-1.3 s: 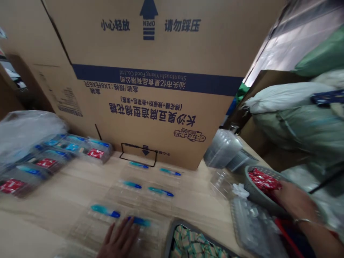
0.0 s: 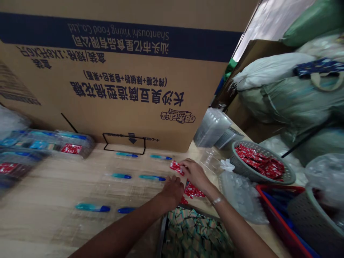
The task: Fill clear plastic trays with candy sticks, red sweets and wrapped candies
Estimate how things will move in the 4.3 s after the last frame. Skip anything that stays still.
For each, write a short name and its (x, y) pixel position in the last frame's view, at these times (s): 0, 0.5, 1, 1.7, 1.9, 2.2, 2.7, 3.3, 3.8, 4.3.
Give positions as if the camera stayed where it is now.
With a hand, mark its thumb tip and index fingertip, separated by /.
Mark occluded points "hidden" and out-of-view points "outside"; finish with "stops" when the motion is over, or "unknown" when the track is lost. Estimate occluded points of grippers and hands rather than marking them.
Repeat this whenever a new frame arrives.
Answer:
red sweet packet: (176, 167) (161, 167) stops
red sweet packet: hidden (183, 199) (152, 181) (158, 195) (152, 194) stops
red sweet packet: hidden hidden hidden (191, 192) (174, 204) (123, 169) (128, 166) (124, 168) stops
blue sweet packet: hidden hidden hidden hidden (198, 190) (194, 192) (190, 189) (112, 190) (116, 193) (109, 196)
red sweet packet: hidden hidden hidden hidden (186, 185) (186, 185) (186, 185) (190, 187) (174, 199) outside
left hand: (179, 192)/(180, 190) (178, 196)/(179, 197) (147, 187)/(149, 188) (160, 197)/(164, 193) (169, 201)/(171, 195) (117, 171)/(123, 167) (122, 163)/(123, 165) (112, 186)/(112, 178) (110, 190)/(113, 186) (119, 238)/(123, 233)
right hand: (182, 168)/(178, 169) (190, 173)/(187, 174) (192, 186)/(191, 189) (193, 185)/(191, 191) (183, 194)/(180, 198) (197, 189)/(193, 190) (196, 194)/(193, 194) (197, 190)/(191, 185) (185, 203)/(182, 201) (180, 221)/(175, 219)

